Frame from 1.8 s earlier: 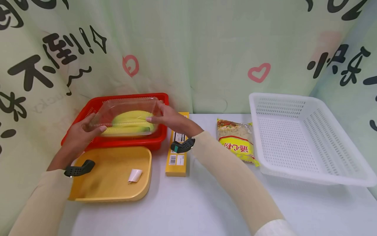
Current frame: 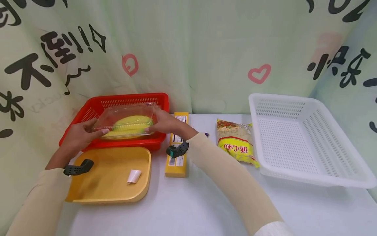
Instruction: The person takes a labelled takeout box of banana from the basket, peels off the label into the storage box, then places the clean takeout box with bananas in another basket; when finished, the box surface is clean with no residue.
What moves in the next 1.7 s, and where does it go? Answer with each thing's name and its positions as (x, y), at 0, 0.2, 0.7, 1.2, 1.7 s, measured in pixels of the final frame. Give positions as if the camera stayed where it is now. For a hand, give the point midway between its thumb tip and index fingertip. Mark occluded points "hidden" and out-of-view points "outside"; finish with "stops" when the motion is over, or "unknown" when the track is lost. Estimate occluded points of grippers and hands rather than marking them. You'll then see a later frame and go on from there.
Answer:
left hand: (110, 123) (111, 123) (113, 126) (111, 121) (120, 115)
right hand: (154, 117) (154, 117) (154, 119) (158, 115) (170, 110)

